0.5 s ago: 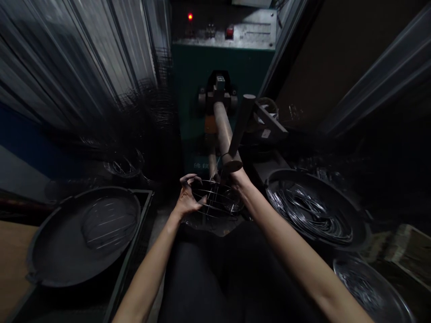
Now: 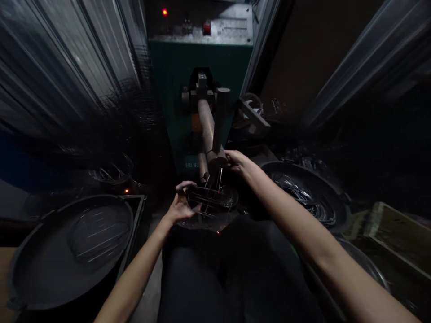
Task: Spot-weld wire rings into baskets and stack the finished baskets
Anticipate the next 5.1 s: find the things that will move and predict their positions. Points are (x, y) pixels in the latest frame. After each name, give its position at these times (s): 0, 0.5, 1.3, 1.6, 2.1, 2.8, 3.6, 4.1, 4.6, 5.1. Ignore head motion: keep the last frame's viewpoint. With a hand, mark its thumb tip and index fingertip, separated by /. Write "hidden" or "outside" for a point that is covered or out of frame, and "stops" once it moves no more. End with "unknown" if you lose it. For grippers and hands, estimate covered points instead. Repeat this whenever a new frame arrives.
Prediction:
wire ring basket: (212, 197) (243, 223) outside (242, 316) (244, 318) (233, 287) (235, 280) (230, 276) (226, 267) (247, 266)
left hand: (200, 202)/(190, 183) (236, 223)/(241, 229) (211, 229)/(216, 222) (204, 225)/(213, 212) (203, 221)/(212, 209) (195, 193)/(203, 186) (198, 192)/(196, 192) (196, 191)/(195, 191) (196, 190)/(193, 188) (172, 251)/(182, 249)
right hand: (217, 147)/(223, 150) (223, 246)/(218, 247) (252, 232)/(240, 223) (246, 224)/(233, 211) (239, 217)/(225, 206) (232, 191)/(219, 181) (231, 189)/(225, 184) (227, 187)/(228, 191) (236, 193)/(234, 197) (287, 200)/(277, 201)

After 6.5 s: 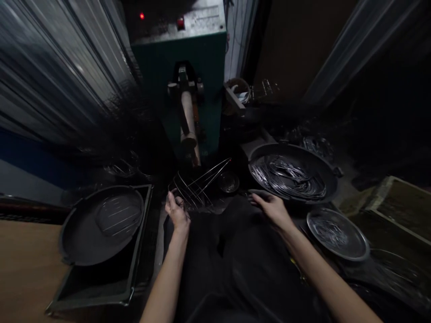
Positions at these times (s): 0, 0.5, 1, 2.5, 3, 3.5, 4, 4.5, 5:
wire ring basket: (194, 188) (180, 188) (178, 186) (172, 183) (192, 199) (194, 203) (196, 193) (186, 188) (181, 188)
short wire piece: (250, 196) (209, 182) (198, 171) hidden hidden hidden hidden hidden hidden
left hand: (170, 191)/(176, 191) (158, 193)/(164, 193) (156, 189)/(163, 190) (148, 177)/(156, 177) (183, 224)/(179, 218) (170, 203)/(173, 207) (172, 192)/(177, 195) (163, 191)/(170, 194) (157, 189)/(165, 192)
right hand: (252, 194)/(251, 192) (210, 181)/(212, 180) (198, 171)/(201, 173) (190, 184)/(193, 186) (196, 196)/(195, 200) (261, 220)/(257, 214) (316, 230)/(321, 235) (258, 193)/(259, 194) (201, 172)/(204, 174)

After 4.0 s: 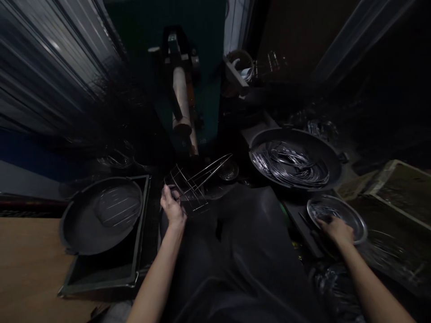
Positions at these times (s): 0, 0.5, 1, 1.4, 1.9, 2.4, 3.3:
wire ring basket: (193, 185) (182, 181) (175, 180) (173, 179) (171, 178) (173, 178) (162, 185)
left hand: (166, 185)/(172, 188) (157, 185)/(165, 187) (150, 183)/(160, 186) (150, 178)/(159, 182) (147, 173)/(156, 179) (145, 171)/(155, 175) (140, 185)/(153, 185)
right hand: (314, 215)/(319, 220) (259, 183)/(259, 184) (197, 163)/(201, 165) (191, 163)/(197, 164) (189, 160)/(194, 160) (203, 167)/(208, 168) (253, 198)/(255, 196)

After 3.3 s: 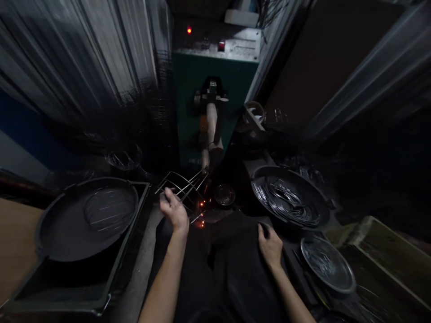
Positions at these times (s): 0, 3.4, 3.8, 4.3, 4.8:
wire ring basket: (108, 210) (96, 219) (182, 243) (235, 247) (232, 244)
left hand: (167, 188)/(174, 191) (57, 221)/(62, 228) (143, 213)/(145, 222) (186, 237)/(181, 230) (233, 236)/(233, 224)
right hand: (259, 225)/(258, 224) (241, 231)/(247, 219) (240, 214)/(240, 197) (249, 207)/(250, 205) (243, 228)/(246, 207)

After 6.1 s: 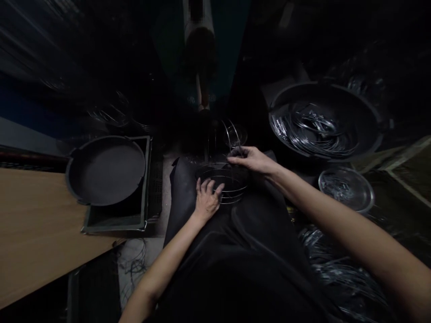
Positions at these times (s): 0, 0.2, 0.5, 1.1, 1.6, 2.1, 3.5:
wire ring basket: (224, 178) (223, 179) (225, 177) (223, 150) (206, 126) (200, 120) (196, 124)
left hand: (218, 199)/(223, 186) (215, 198)/(217, 187) (221, 195)/(226, 183) (210, 162)/(209, 143) (196, 135)/(190, 115) (191, 126)/(179, 107) (181, 123)/(170, 109)
right hand: (227, 159)/(230, 158) (233, 171)/(234, 171) (228, 166)/(230, 165) (215, 118)/(221, 121) (202, 84)/(212, 91) (196, 83)/(209, 83) (194, 75)/(203, 76)

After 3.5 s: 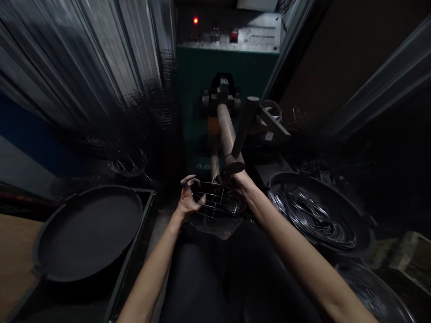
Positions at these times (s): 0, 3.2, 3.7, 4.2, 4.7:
wire ring basket: (218, 199) (261, 244) (263, 242) (262, 301) (247, 315)
right hand: (222, 166)/(226, 165) (276, 252)/(270, 247) (278, 252)/(267, 240) (272, 246)/(258, 229) (245, 208)/(235, 199)

